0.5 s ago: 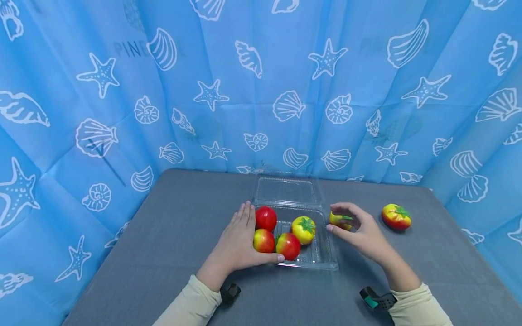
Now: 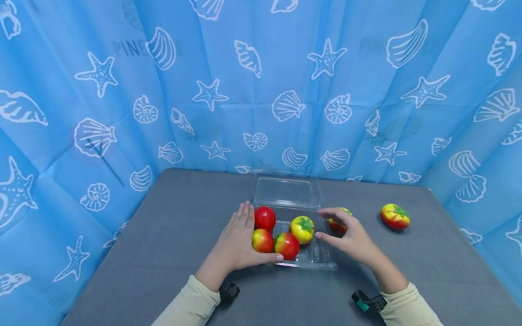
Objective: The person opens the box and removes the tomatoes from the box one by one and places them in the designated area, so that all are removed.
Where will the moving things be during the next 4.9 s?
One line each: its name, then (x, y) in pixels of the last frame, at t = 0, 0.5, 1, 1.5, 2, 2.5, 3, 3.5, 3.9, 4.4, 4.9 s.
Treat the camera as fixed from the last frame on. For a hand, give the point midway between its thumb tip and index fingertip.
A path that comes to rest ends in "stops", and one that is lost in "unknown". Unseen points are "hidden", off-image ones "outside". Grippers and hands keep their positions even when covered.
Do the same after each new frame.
yellow-red tomato: (302, 229) (302, 229) (302, 229) (302, 229) (302, 230) (302, 230) (303, 229) (305, 226) (306, 223) (310, 219) (315, 213)
right hand: (323, 224) (315, 225) (312, 226) (311, 228) (310, 230) (310, 230) (311, 229) (312, 226) (315, 223) (320, 218) (324, 214)

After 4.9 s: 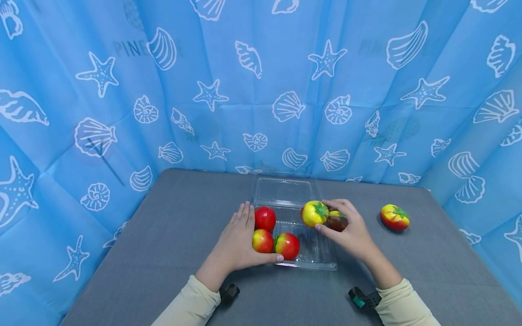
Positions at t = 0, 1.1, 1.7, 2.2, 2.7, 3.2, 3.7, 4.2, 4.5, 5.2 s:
yellow-red tomato: (315, 214) (333, 204) (349, 200) (357, 201) (360, 203) (360, 204) (361, 206) (361, 209) stops
right hand: (324, 214) (342, 204) (359, 199) (367, 199) (370, 201) (369, 203) (369, 204) (370, 207) stops

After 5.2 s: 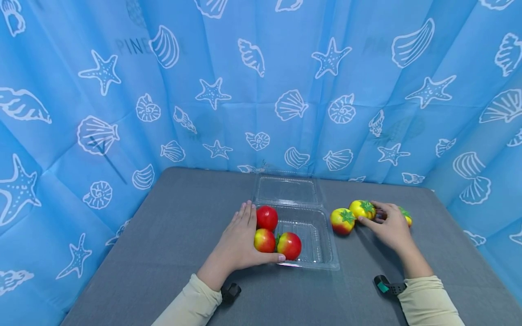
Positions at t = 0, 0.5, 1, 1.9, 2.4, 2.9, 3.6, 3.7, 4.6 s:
right hand: (370, 210) (371, 210) (371, 209) (373, 206) (368, 202) (348, 206) (318, 223) (315, 226) (299, 241)

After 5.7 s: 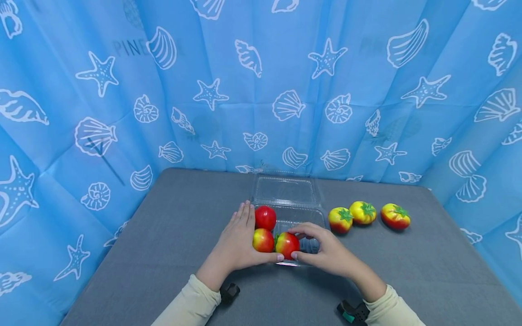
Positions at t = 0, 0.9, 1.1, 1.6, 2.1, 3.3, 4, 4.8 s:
yellow-red tomato: (287, 245) (288, 245) (288, 245) (290, 244) (294, 238) (323, 227) (337, 227) (348, 230)
right hand: (295, 244) (295, 244) (296, 243) (298, 241) (304, 236) (336, 225) (351, 226) (363, 226)

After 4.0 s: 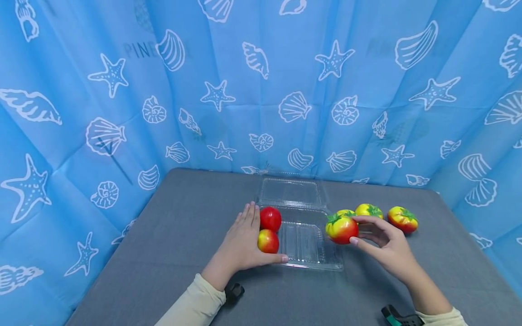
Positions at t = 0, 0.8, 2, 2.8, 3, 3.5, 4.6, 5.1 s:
yellow-red tomato: (343, 229) (354, 232) (355, 243) (356, 249) stops
right hand: (357, 228) (370, 228) (370, 241) (370, 244) (370, 245) (369, 245) (369, 235) (354, 227)

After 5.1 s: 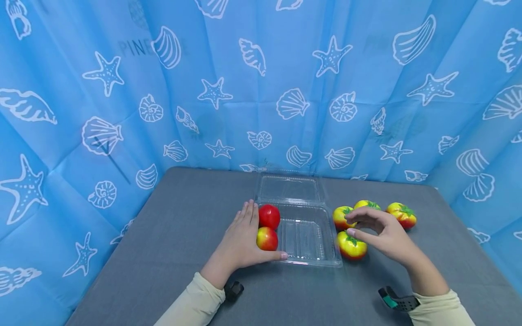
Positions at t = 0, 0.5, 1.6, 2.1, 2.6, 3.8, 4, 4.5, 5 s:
right hand: (352, 224) (330, 221) (289, 235) (284, 238) (282, 241) (286, 240) stops

